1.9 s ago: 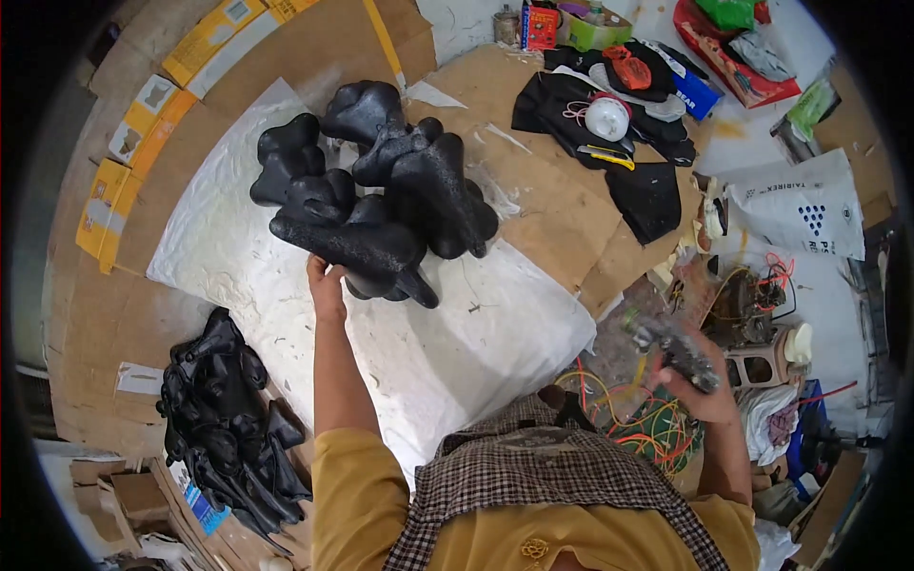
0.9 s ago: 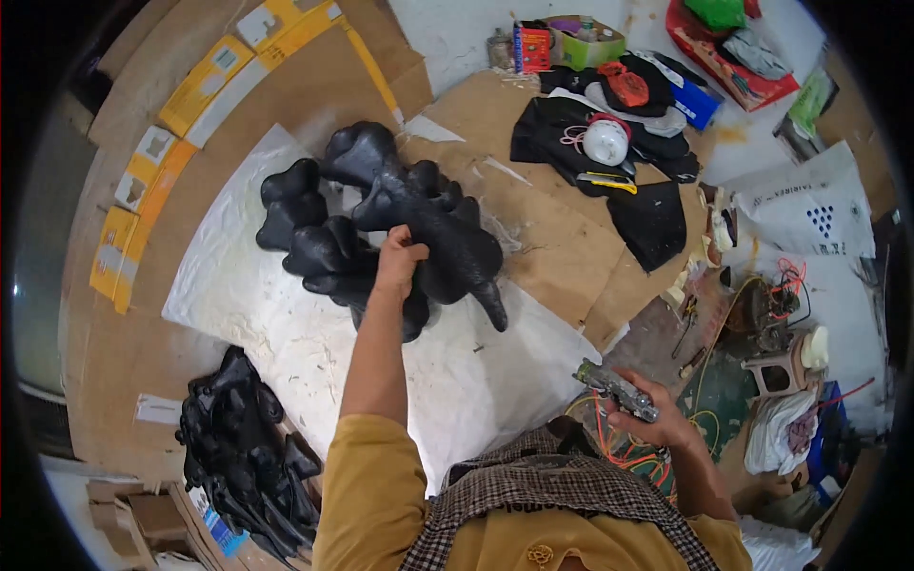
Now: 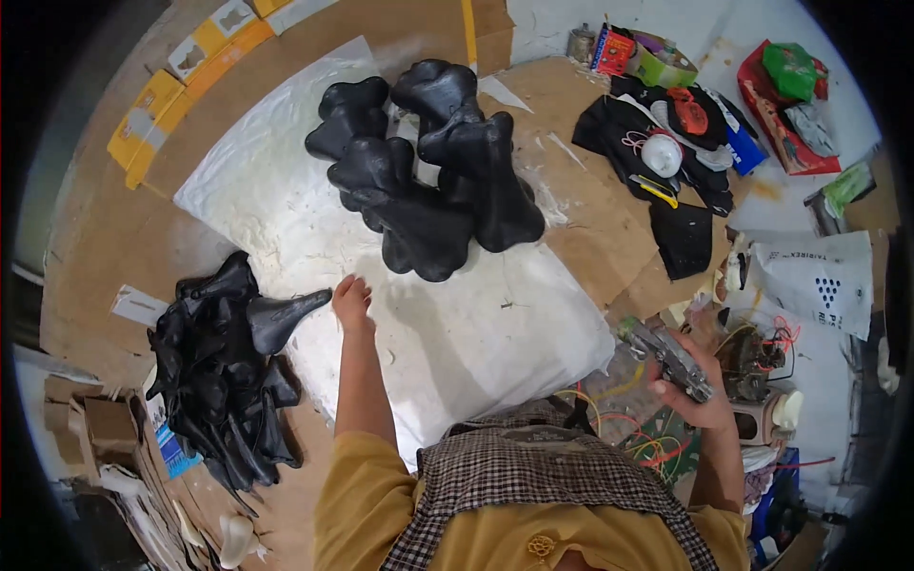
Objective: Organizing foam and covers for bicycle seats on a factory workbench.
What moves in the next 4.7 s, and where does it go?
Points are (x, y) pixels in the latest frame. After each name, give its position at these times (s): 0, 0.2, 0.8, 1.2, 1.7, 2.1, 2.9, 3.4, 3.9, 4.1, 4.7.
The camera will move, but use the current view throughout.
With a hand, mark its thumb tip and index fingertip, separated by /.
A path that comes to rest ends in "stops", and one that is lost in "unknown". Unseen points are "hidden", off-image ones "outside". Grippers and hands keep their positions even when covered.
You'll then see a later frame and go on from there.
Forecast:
metal glue spray gun: (668, 358) (673, 362) (707, 363) (677, 365) (647, 328) (621, 341) (572, 326) (506, 310) (474, 292) (478, 289) (546, 282)
black seat cover: (426, 233) (419, 230) (487, 200) (510, 237) (284, 326) hidden hidden hidden hidden hidden hidden
black seat cover: hidden hidden hidden hidden hidden hidden (304, 262) (304, 262) (304, 262) (304, 262) (314, 224)
left hand: (361, 282)/(354, 275) (401, 242)/(393, 234) (458, 202)/(460, 188) (486, 251)/(492, 226) (276, 354)/(264, 328) (403, 242)/(402, 223) (280, 368)/(279, 367) (281, 338)/(274, 344) (194, 359)/(192, 370) (253, 321)/(243, 319) (307, 262)/(305, 256)
right hand: (657, 391)/(663, 339) (661, 391)/(672, 344) (690, 393)/(695, 339) (668, 397)/(671, 345) (640, 363)/(633, 300) (615, 377)/(610, 333) (567, 357)/(566, 312) (508, 337)/(501, 295) (467, 310)/(466, 279) (483, 309)/(473, 279) (551, 314)/(533, 272)

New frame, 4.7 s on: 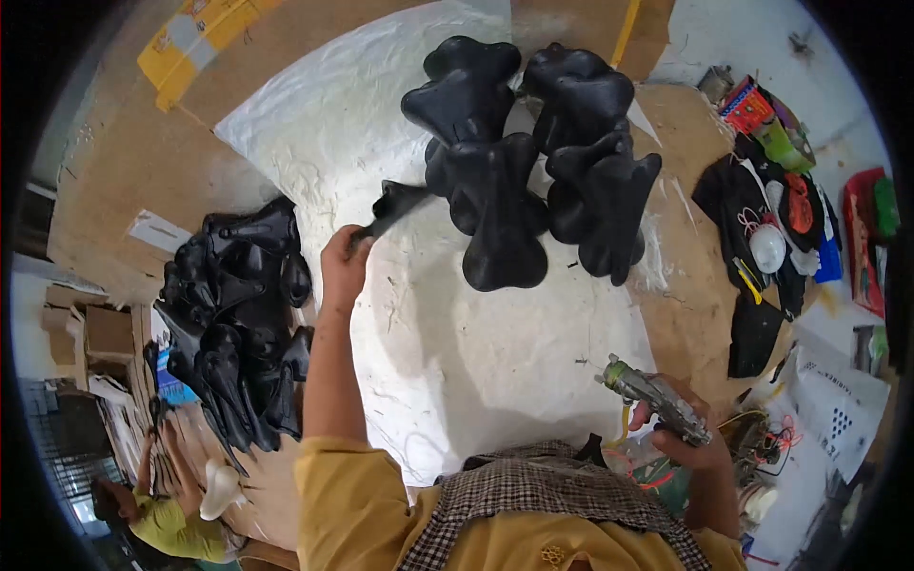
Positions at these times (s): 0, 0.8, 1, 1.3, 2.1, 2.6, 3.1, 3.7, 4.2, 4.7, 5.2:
metal glue spray gun: (657, 401) (688, 439) (727, 446) (730, 456) (686, 438) (675, 423) (676, 412) (695, 410) (702, 381) (728, 387) (697, 384)
black seat cover: (393, 207) (447, 315) (477, 274) (497, 233) (366, 262) hidden hidden hidden hidden hidden hidden
black seat cover: hidden hidden hidden hidden (487, 188) (493, 211) (290, 247) hidden hidden hidden hidden
black seat cover: hidden hidden hidden hidden hidden hidden (494, 219) (503, 207) (406, 301) (460, 156) (498, 157)
left hand: (371, 246)/(369, 236) (415, 321)/(423, 314) (438, 275)/(448, 270) (468, 229)/(468, 233) (338, 291)/(346, 253) (454, 223)/(465, 201) (258, 296)/(252, 281) (483, 212)/(477, 197) (384, 302)/(386, 272) (421, 160)/(432, 142) (470, 165)/(471, 147)
right hand: (651, 439)/(647, 381) (665, 472)/(682, 424) (703, 477)/(722, 420) (706, 489)/(724, 428) (671, 470)/(690, 415) (657, 454)/(672, 403) (657, 443)/(674, 391) (676, 442)/(689, 386) (679, 417)/(698, 352) (706, 425)/(723, 350) (680, 418)/(694, 355)

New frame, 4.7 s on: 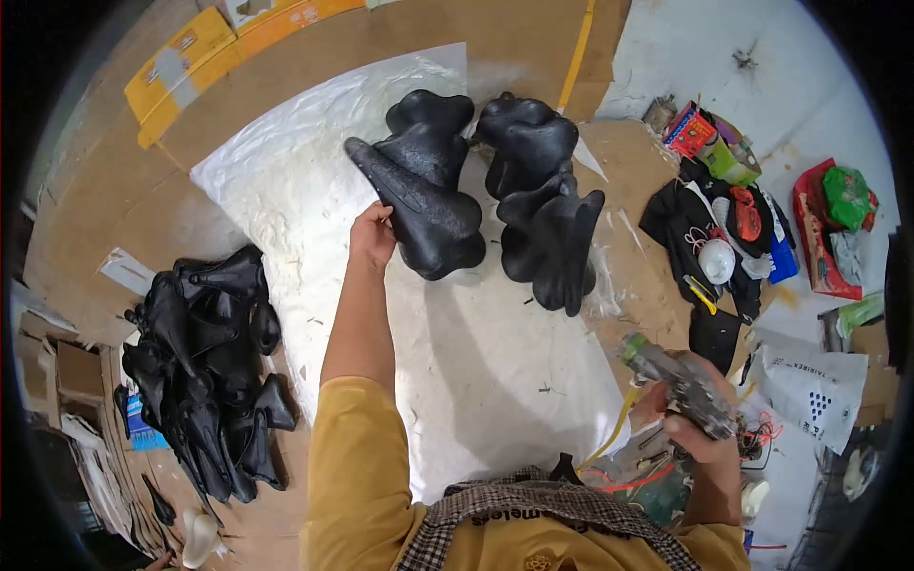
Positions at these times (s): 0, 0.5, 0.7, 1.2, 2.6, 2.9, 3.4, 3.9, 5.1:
metal glue spray gun: (683, 385) (655, 389) (628, 390) (588, 399) (615, 484) (629, 475) (622, 477) (617, 468) (608, 375)
black seat cover: (426, 207) (459, 207) (405, 225) (405, 361) (113, 434) (155, 465) hidden hidden hidden
black seat cover: hidden hidden hidden hidden (419, 384) (419, 384) (397, 381) (337, 367) (449, 221)
left hand: (388, 210)/(397, 192) (434, 214)/(434, 197) (376, 257)/(374, 227) (378, 354)/(380, 335) (172, 419)/(180, 400) (362, 389)/(361, 377) (370, 391)/(374, 369) (309, 370)/(310, 359) (432, 225)/(433, 203)
right hand: (667, 421)/(674, 355) (644, 422)/(650, 365) (617, 425)/(621, 373) (580, 432)/(579, 380) (608, 511)/(610, 464) (610, 511)/(617, 447) (618, 508)/(618, 457) (610, 500)/(605, 453) (599, 406)/(604, 360)

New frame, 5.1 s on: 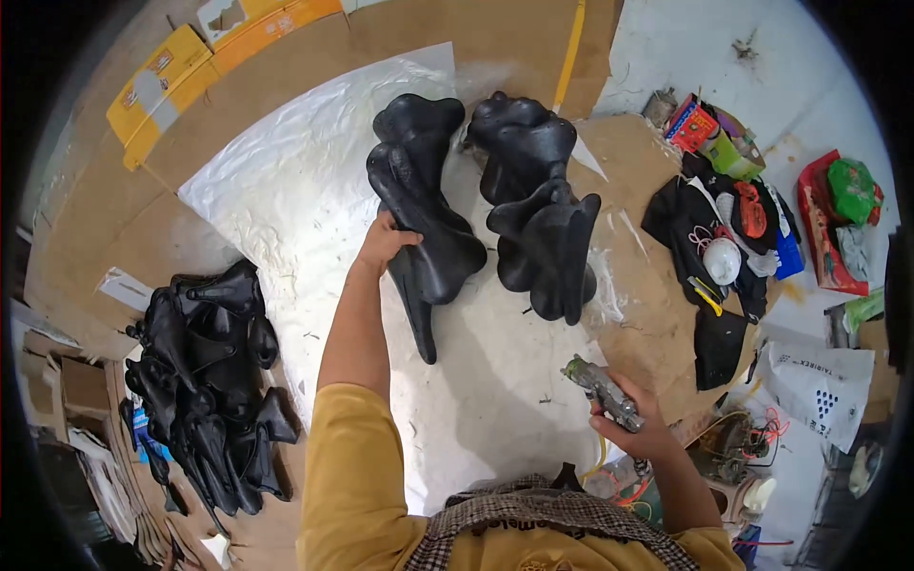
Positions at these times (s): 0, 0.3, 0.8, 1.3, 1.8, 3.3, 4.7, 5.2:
metal glue spray gun: (604, 393) (583, 410) (615, 404) (609, 396) (660, 334) (612, 363) (586, 335) (558, 359)
black seat cover: (436, 236) (426, 259) (151, 319) hidden hidden hidden hidden hidden
black seat cover: hidden hidden (412, 183) (396, 177) (285, 186) hidden hidden hidden
black seat cover: hidden hidden hidden hidden (415, 143) (407, 142) (418, 199) hidden
left hand: (419, 239)/(419, 216) (417, 263)/(419, 239) (137, 399)/(149, 394) (368, 183)/(356, 169) (228, 221)/(221, 199) (379, 136)/(367, 128) (438, 193)/(435, 179) (199, 433)/(199, 423)
right hand: (595, 425)/(599, 378) (575, 438)/(577, 389) (599, 433)/(609, 375) (598, 434)/(602, 378) (630, 379)/(647, 307) (599, 408)/(600, 345) (588, 366)/(590, 320) (575, 379)/(572, 332)

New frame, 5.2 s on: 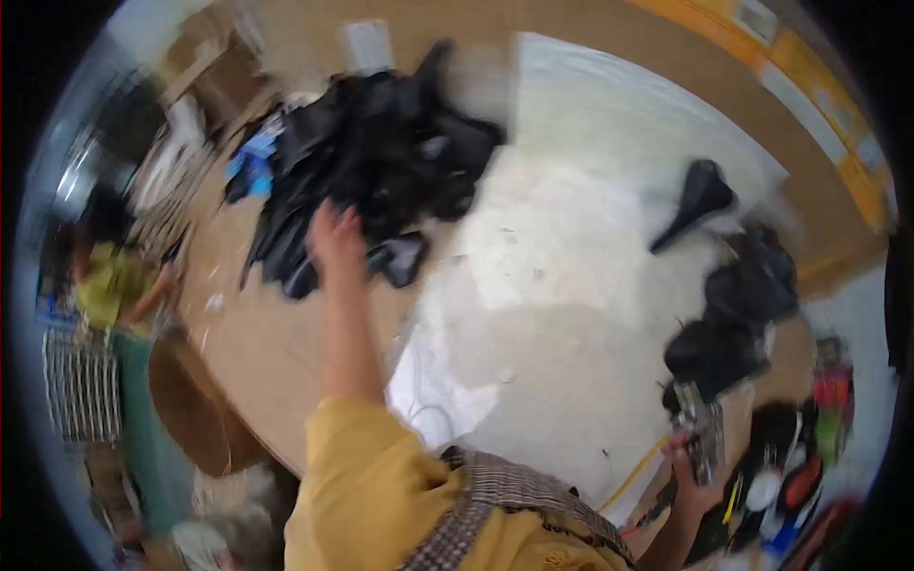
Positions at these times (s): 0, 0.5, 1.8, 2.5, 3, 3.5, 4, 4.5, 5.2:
metal glue spray gun: (700, 431) (779, 446) (591, 421) (658, 467) (658, 479) (658, 479) (670, 452) (694, 547) (685, 569)
left hand: (323, 211)/(329, 205) (463, 206)/(466, 204) (341, 402)/(342, 398) (314, 528)/(318, 522) outside (289, 546)/(295, 542) (297, 494)/(279, 489) (560, 348)/(559, 336) (707, 346)/(714, 331)
right hand: (674, 454)/(698, 423) (744, 457)/(760, 446) (602, 415)/(617, 376) (673, 449)/(672, 418) (470, 476)/(459, 458) (494, 487)/(488, 467) (648, 470)/(668, 448) (665, 552)/(695, 526) outside/(689, 551)

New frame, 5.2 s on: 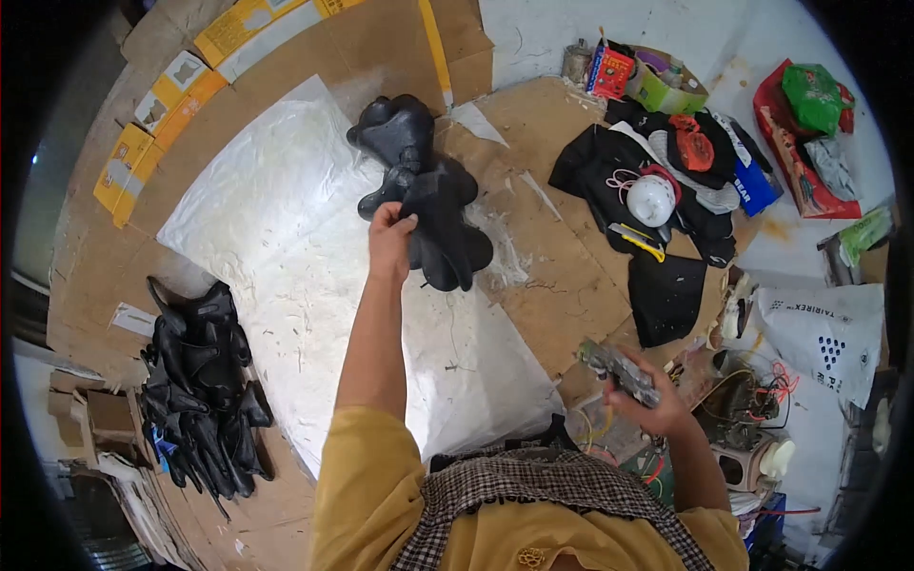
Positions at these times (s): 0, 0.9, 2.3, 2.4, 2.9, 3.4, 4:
metal glue spray gun: (621, 373) (612, 367) (586, 360) (589, 355) (609, 324) (576, 345) (603, 290)
black seat cover: (436, 214) (442, 232) hidden hidden hidden hidden hidden
black seat cover: hidden hidden (430, 219) (434, 220) (324, 255) hidden hidden
black seat cover: hidden hidden hidden hidden (413, 174) (413, 174) (311, 168)
left hand: (411, 223)/(405, 208) (435, 256)/(421, 241) (393, 207)/(394, 194) (418, 205)/(413, 192) (289, 262)/(280, 246) (178, 306)/(193, 283) (278, 210)/(269, 200)
right hand: (613, 400)/(614, 351) (603, 397)/(606, 348) (575, 393)/(581, 339) (575, 388)/(584, 333) (582, 363)/(596, 301) (566, 380)/(569, 330) (583, 325)/(591, 278)

